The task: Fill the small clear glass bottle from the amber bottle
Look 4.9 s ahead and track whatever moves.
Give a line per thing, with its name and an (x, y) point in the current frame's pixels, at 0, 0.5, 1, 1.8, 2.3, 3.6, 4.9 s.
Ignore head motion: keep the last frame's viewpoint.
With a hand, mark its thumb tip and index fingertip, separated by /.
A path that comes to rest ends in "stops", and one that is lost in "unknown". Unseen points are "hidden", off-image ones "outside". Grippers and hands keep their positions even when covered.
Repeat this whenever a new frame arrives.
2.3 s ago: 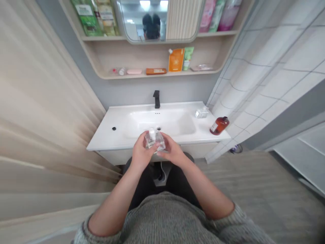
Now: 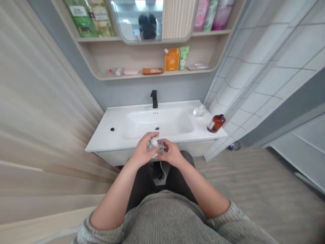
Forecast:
small clear glass bottle: (157, 148) (157, 148) (157, 148) (156, 148) (157, 141) (155, 141) (138, 130)
white pump cap with tube: (154, 141) (153, 141) (148, 139) (135, 136) (95, 144) (106, 132) (106, 132)
amber bottle with white label: (216, 123) (216, 123) (216, 123) (216, 123) (216, 123) (216, 123) (186, 115)
left hand: (158, 147)/(158, 135) (157, 146)/(158, 136) (153, 139)/(154, 131) (139, 136)/(136, 130) (98, 143)/(92, 145) (158, 148)/(153, 136) (141, 134)/(136, 128)
right hand: (154, 157)/(156, 143) (154, 158)/(155, 143) (154, 158)/(156, 143) (154, 157)/(157, 144) (155, 149)/(158, 137) (154, 151)/(155, 137) (180, 120)/(185, 112)

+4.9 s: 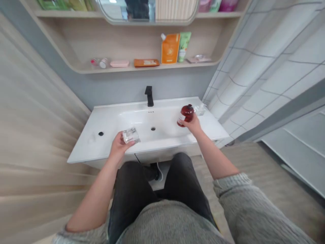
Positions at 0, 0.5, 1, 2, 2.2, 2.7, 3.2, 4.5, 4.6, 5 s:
small clear glass bottle: (131, 136) (138, 121) (140, 121) (140, 122) stops
amber bottle with white label: (186, 115) (156, 120) (153, 122) (153, 124) stops
left hand: (136, 141)/(129, 134) (141, 125)/(136, 118) (143, 125)/(136, 118) (144, 127)/(140, 117) (144, 128)/(140, 117) (145, 128)/(141, 118) stops
right hand: (179, 122)/(185, 113) (154, 127)/(156, 118) (153, 129)/(152, 121) (153, 132)/(152, 123) stops

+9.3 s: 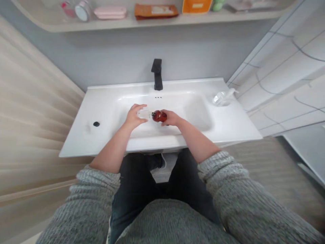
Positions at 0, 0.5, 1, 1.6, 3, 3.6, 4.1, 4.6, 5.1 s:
small clear glass bottle: (144, 114) (144, 114) (144, 114) (144, 115) (142, 113) (143, 110) (143, 109) (144, 106) (148, 99)
left hand: (148, 120)/(147, 107) (149, 120)/(147, 107) (148, 120)/(148, 107) (148, 121)/(147, 107) (147, 119)/(146, 105) (148, 119)/(147, 103) (148, 117)/(148, 102) (148, 115)/(149, 99) (149, 110)/(154, 93)
right hand: (163, 125)/(159, 115) (163, 125)/(159, 115) (163, 125)/(159, 114) (163, 125)/(159, 114) (160, 126)/(157, 114) (159, 126)/(156, 113) (158, 125)/(155, 112) (158, 124)/(155, 111) (158, 121)/(157, 106)

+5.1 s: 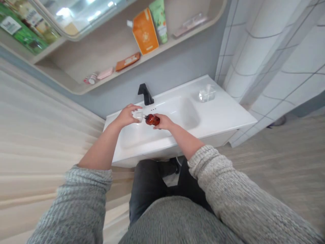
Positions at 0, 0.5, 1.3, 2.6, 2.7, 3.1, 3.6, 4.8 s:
small clear glass bottle: (138, 115) (139, 114) (143, 112) (146, 111) (146, 111) (146, 111) (148, 111) (133, 133)
left hand: (141, 122)/(142, 109) (142, 121)/(143, 108) (141, 117)/(148, 108) (143, 116)/(151, 108) (144, 116)/(151, 108) (144, 116)/(151, 109) (145, 116)/(152, 108) (138, 136)/(129, 133)
right hand: (153, 129)/(151, 118) (153, 129)/(151, 117) (153, 128)/(151, 115) (153, 127)/(152, 115) (153, 127)/(152, 115) (153, 127)/(152, 115) (153, 127)/(152, 115) (154, 124)/(156, 113)

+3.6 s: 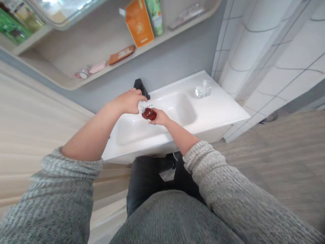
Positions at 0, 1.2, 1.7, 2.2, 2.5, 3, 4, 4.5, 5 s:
small clear glass bottle: (143, 106) (129, 129) (130, 130) (130, 130) (131, 131) (137, 132) (150, 128) stops
white pump cap with tube: hidden (102, 142) (102, 142) (102, 142) (102, 142) (102, 142) (99, 144) (99, 145) (80, 139)
amber bottle with white label: (149, 114) (153, 112) (198, 105) (216, 102) stops
left hand: (140, 112)/(147, 104) (133, 133)/(124, 129) (134, 133)/(127, 126) (134, 133)/(127, 127) (134, 135)/(127, 128) (138, 137)/(135, 128) (103, 141)/(100, 141) (104, 146)/(97, 148) (85, 139)/(82, 143)
right hand: (149, 123)/(147, 111) (150, 120)/(152, 109) (188, 112)/(198, 100) (211, 105)/(221, 92) (172, 130)/(172, 127) (139, 140)/(139, 126) (150, 135)/(150, 124) stops

